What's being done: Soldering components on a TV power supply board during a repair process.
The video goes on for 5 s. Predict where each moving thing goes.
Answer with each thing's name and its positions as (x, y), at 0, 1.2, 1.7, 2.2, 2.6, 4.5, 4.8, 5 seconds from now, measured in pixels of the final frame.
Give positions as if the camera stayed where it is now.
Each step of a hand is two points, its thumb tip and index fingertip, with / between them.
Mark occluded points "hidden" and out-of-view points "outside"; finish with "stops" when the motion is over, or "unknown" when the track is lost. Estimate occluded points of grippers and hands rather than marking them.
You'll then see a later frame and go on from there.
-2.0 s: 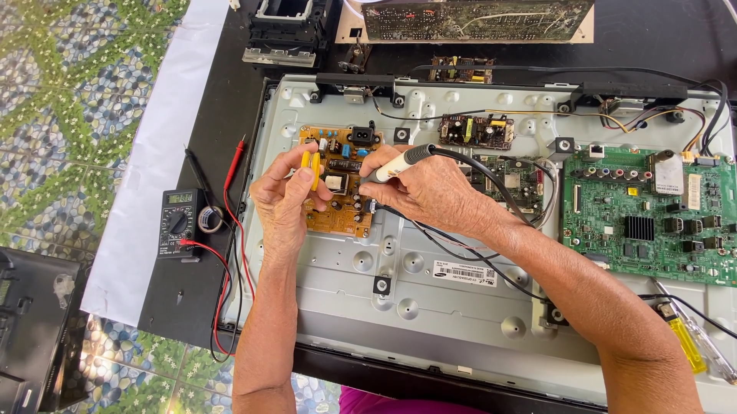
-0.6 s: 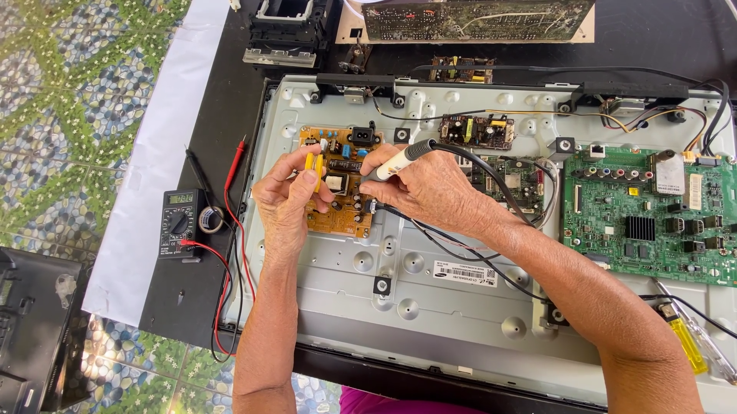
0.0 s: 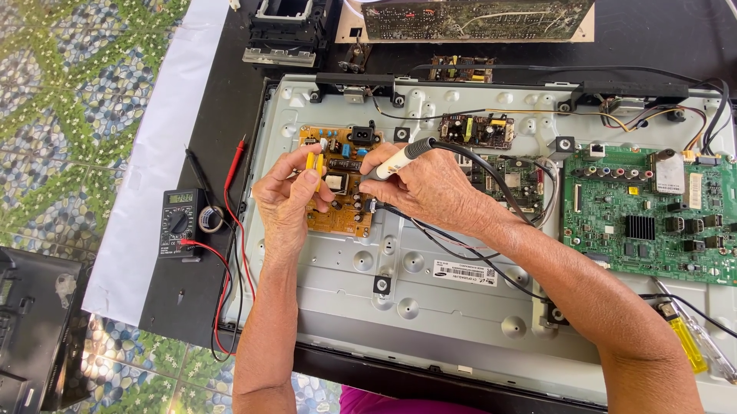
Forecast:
white and grey soldering iron: (396, 161) (395, 162) (396, 162) (413, 155) (414, 156) (403, 165) stops
left hand: (314, 171)/(315, 151) (315, 172)/(314, 153) (315, 172)/(314, 153) (298, 174)/(309, 152) (315, 174)/(319, 154) stops

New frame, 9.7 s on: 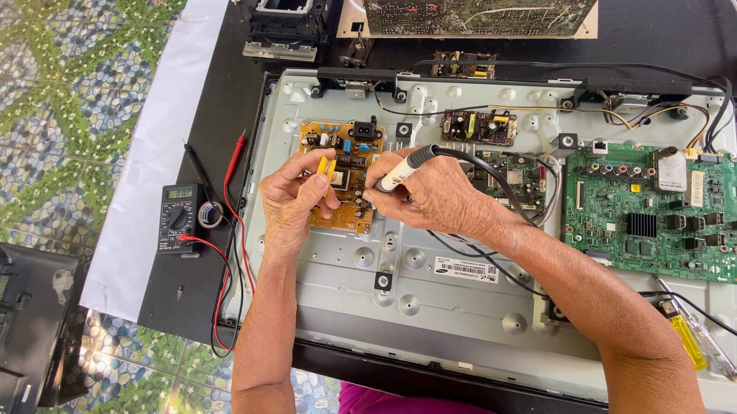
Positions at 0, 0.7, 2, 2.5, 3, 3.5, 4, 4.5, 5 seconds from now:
white and grey soldering iron: (402, 170) (402, 171) (410, 175) (400, 182) (396, 183) stops
yellow solder wire spool: (326, 169) (328, 170) (306, 182) stops
left hand: (325, 174)/(328, 152) (328, 175)/(330, 153) (306, 188)/(304, 166) (303, 191)/(299, 168) stops
right hand: (368, 190)/(367, 184) (369, 190)/(371, 184) (369, 195)/(370, 193) (365, 199)/(364, 193) (361, 197)/(360, 191) (358, 197)/(358, 189) (363, 200)/(363, 192) (356, 199)/(355, 189) (355, 198)/(356, 188)

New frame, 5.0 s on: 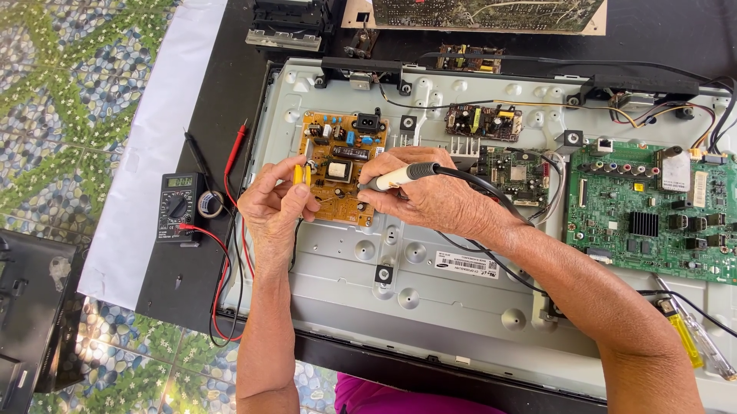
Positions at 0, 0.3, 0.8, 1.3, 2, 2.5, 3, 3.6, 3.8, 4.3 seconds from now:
white and grey soldering iron: (396, 177) (418, 164) (412, 173) (398, 195) stops
left hand: (303, 185)/(298, 163) (296, 185)/(298, 162) (311, 192)/(312, 167) stops
right hand: (357, 190)/(358, 180) (368, 185)/(367, 177) (369, 193)/(368, 192) (362, 202)/(369, 204) (362, 203)/(368, 207) (362, 198)/(368, 201) stops

